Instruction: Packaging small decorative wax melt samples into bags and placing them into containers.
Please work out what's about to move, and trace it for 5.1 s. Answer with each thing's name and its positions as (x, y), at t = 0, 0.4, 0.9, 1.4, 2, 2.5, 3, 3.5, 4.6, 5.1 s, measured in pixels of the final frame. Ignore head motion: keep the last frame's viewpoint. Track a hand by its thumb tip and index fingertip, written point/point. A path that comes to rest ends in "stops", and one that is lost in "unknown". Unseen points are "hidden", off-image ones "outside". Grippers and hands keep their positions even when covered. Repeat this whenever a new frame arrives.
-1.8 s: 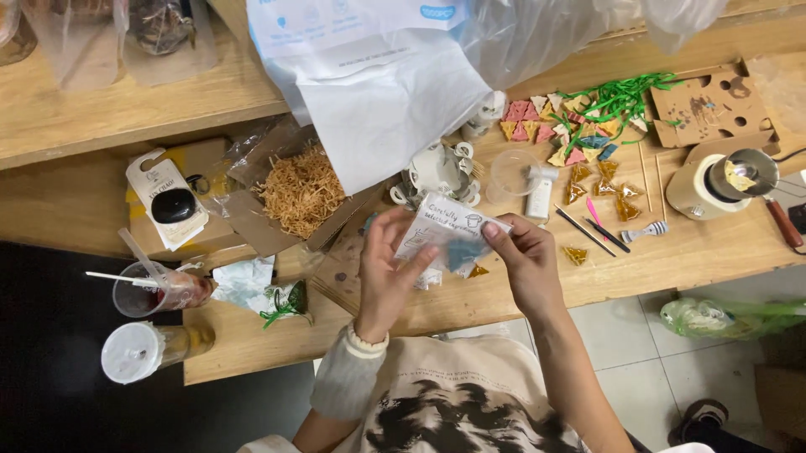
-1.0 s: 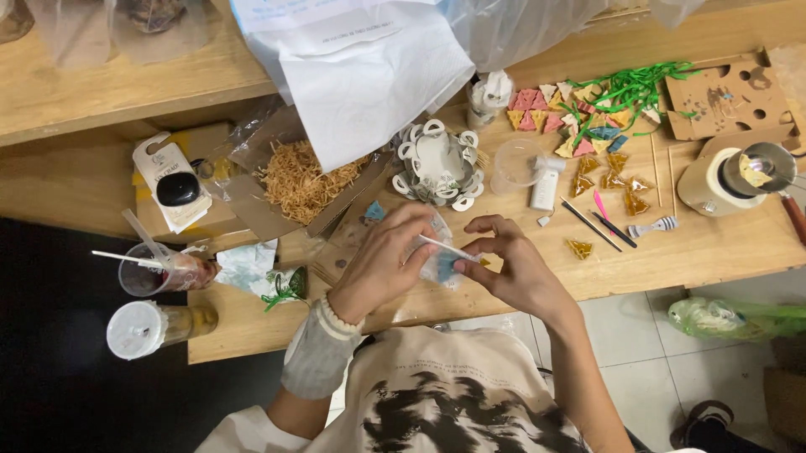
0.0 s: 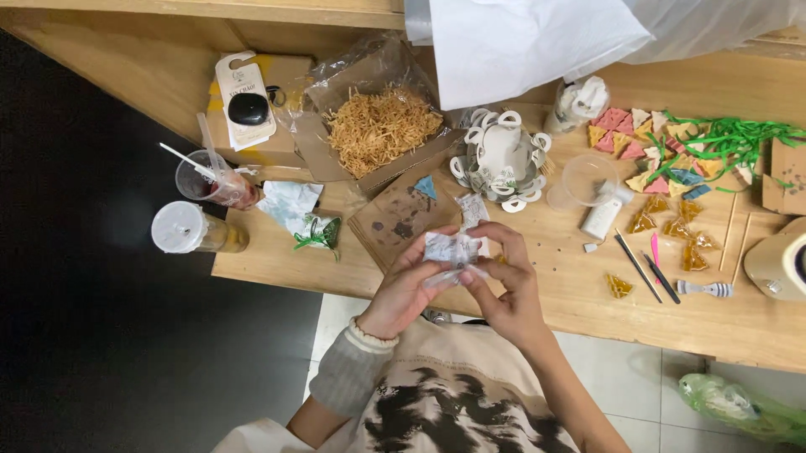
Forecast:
small clear bag with blue wax melt and paper label: (453, 255) (494, 257) (629, 325) (554, 244) (444, 237) (451, 238) hidden hidden hidden hidden
green and white petal-fold gift box: (502, 155) (502, 155) (533, 165) (550, 199) (455, 235) (457, 237) (455, 230) (469, 246) (486, 233) (485, 244)
left hand: (446, 263)/(455, 227) (493, 258)/(501, 239) (528, 195)/(528, 183) (497, 269)/(511, 256) (444, 250)/(444, 229) (448, 239)/(445, 225) (465, 259)/(426, 190) (409, 185)/(454, 187) (474, 218)/(479, 179) (462, 213)/(481, 187)
right hand: (459, 278)/(462, 270) (505, 263)/(509, 241) (636, 335)/(624, 332) (568, 253)/(559, 246) (452, 247)/(462, 235) (510, 243)/(570, 203) (461, 253)/(471, 214) (492, 247)/(476, 241) (498, 240)/(505, 231) (497, 247)/(502, 236)

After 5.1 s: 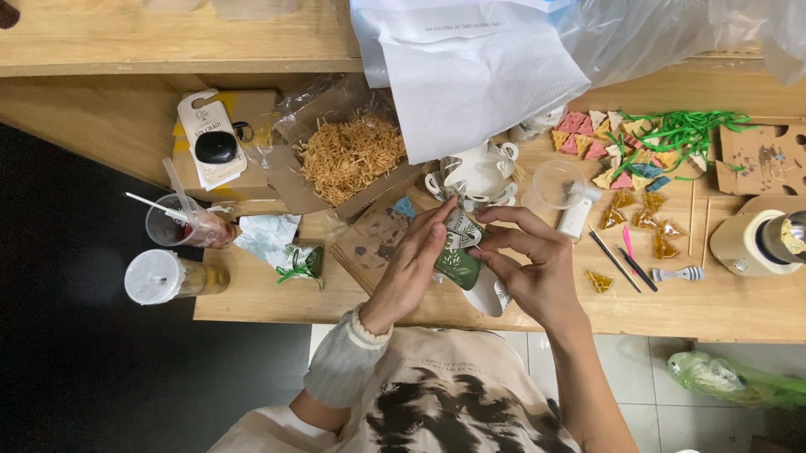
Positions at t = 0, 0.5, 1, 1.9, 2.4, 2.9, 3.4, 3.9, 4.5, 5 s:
small clear bag with blue wax melt and paper label: hidden hidden hidden hidden hidden hidden (268, 215) (281, 195) (258, 179) (316, 164)
green and white petal-fold gift box: (465, 254) (468, 263) (465, 263) (425, 296) (356, 292) (268, 253) (265, 227) (279, 198) (252, 194) (302, 180)
clump of tan shredded paper: hidden hidden hidden hidden hidden hidden hidden hidden (387, 137) (338, 150)
left hand: (439, 226)/(453, 198) (460, 243)/(469, 210) (452, 244)/(463, 235) (428, 283)/(430, 274) (352, 273)/(353, 268) (240, 223)/(246, 188) (232, 207)/(260, 189) (238, 196)/(258, 173) (232, 190)/(240, 166) (294, 165)/(295, 156)
right hand: (477, 255)/(480, 244) (479, 256)/(482, 244) (473, 260)/(471, 247) (446, 277)/(435, 260) (369, 270)/(366, 273) (281, 257)/(295, 220) (250, 263)/(299, 197) (292, 233)/(317, 202) (405, 147)/(401, 128) (360, 151)/(356, 137)

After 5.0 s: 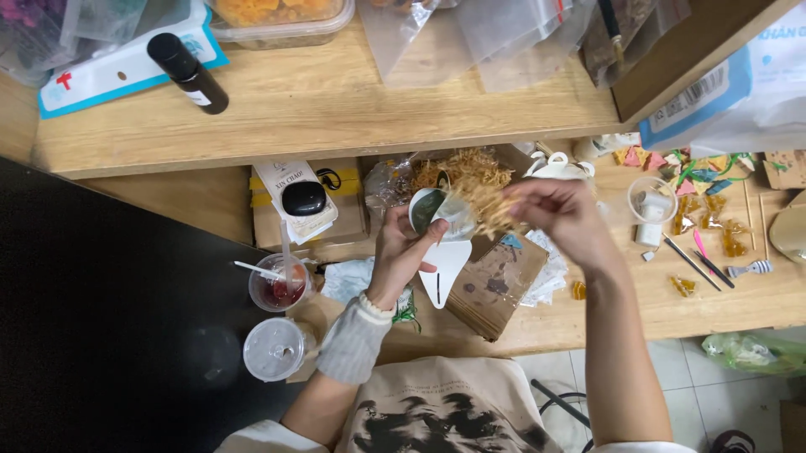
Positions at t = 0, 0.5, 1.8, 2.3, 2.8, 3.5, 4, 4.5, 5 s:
green and white petal-fold gift box: (441, 235) (447, 238) (442, 226) (439, 229) (437, 224) (442, 231) (443, 229) (444, 232) (389, 249)
clump of tan shredded paper: (486, 205) (465, 208) (463, 209) (459, 209) (452, 207) (456, 212) (453, 212) (461, 211) (384, 225)
left hand: (442, 223)/(422, 210) (466, 238)/(434, 206) (450, 227)/(426, 200) (448, 225)/(424, 205) (439, 216)/(417, 199) (443, 227)/(425, 205) (446, 224)/(427, 204) (449, 228)/(430, 204) (380, 234)/(369, 223)
right hand: (514, 206)/(506, 192) (495, 212)/(495, 162) (495, 204)/(469, 181) (471, 203)/(457, 196) (467, 231)/(466, 232) (474, 224)/(476, 171) (460, 219)/(480, 160) (461, 217)/(488, 153) (496, 204)/(499, 201)

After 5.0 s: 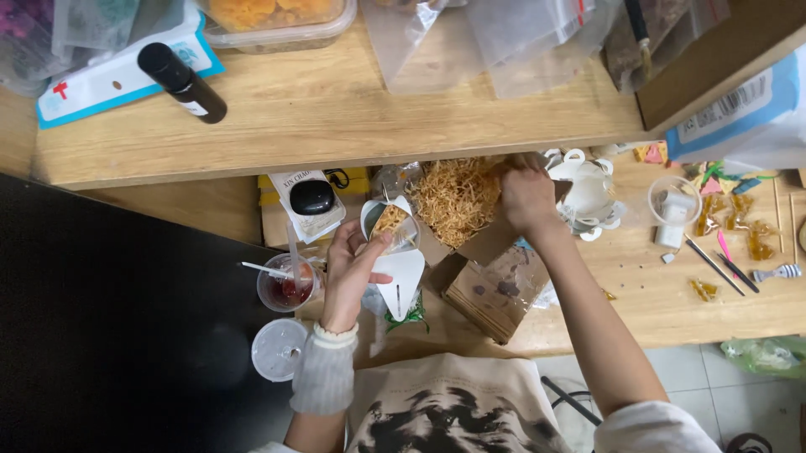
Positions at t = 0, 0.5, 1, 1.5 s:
green and white petal-fold gift box: (394, 247) (405, 244) (446, 224) (459, 215)
clump of tan shredded paper: (389, 221) (404, 216) (436, 193) hidden
left hand: (385, 232)/(373, 219) (397, 230)/(385, 216) (433, 211)/(427, 198) (457, 191)/(436, 172)
right hand: (506, 197)/(509, 193) (492, 179)/(492, 176) (515, 195)/(502, 157) (504, 198)/(499, 184)

